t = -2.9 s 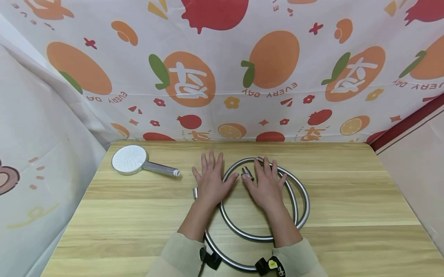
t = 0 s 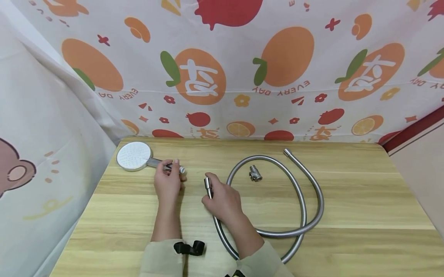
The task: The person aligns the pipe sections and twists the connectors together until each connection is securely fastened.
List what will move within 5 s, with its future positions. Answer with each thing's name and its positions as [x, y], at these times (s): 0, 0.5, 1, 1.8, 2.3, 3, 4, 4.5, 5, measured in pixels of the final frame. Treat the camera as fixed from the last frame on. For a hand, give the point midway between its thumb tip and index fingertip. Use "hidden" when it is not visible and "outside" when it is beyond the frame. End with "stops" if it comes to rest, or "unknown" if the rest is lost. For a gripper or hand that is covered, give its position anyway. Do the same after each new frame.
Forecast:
chrome handheld shower head: [146, 160] [162, 149] [156, 148] [174, 138] [185, 134] [186, 137] [177, 143] [177, 143] [182, 141]
left hand: [163, 160] [165, 160] [172, 159] [186, 158] [192, 162] [193, 170] [184, 157] stops
right hand: [195, 186] [191, 182] [194, 180] [189, 182] [190, 183] [186, 182] [185, 185] [184, 187] [186, 194]

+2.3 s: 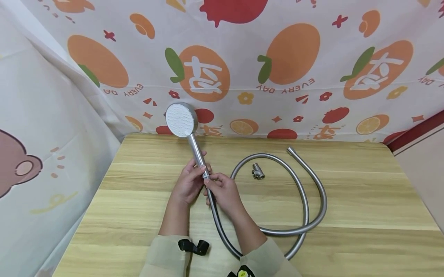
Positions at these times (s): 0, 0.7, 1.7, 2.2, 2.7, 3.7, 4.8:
chrome handheld shower head: [188, 132] [189, 134] [180, 140] [180, 140] [185, 139] [188, 138] [189, 138]
left hand: [195, 160] [196, 168] [187, 155] stops
right hand: [192, 180] [189, 180] [188, 183] [187, 184] [188, 191] [186, 191] [189, 186]

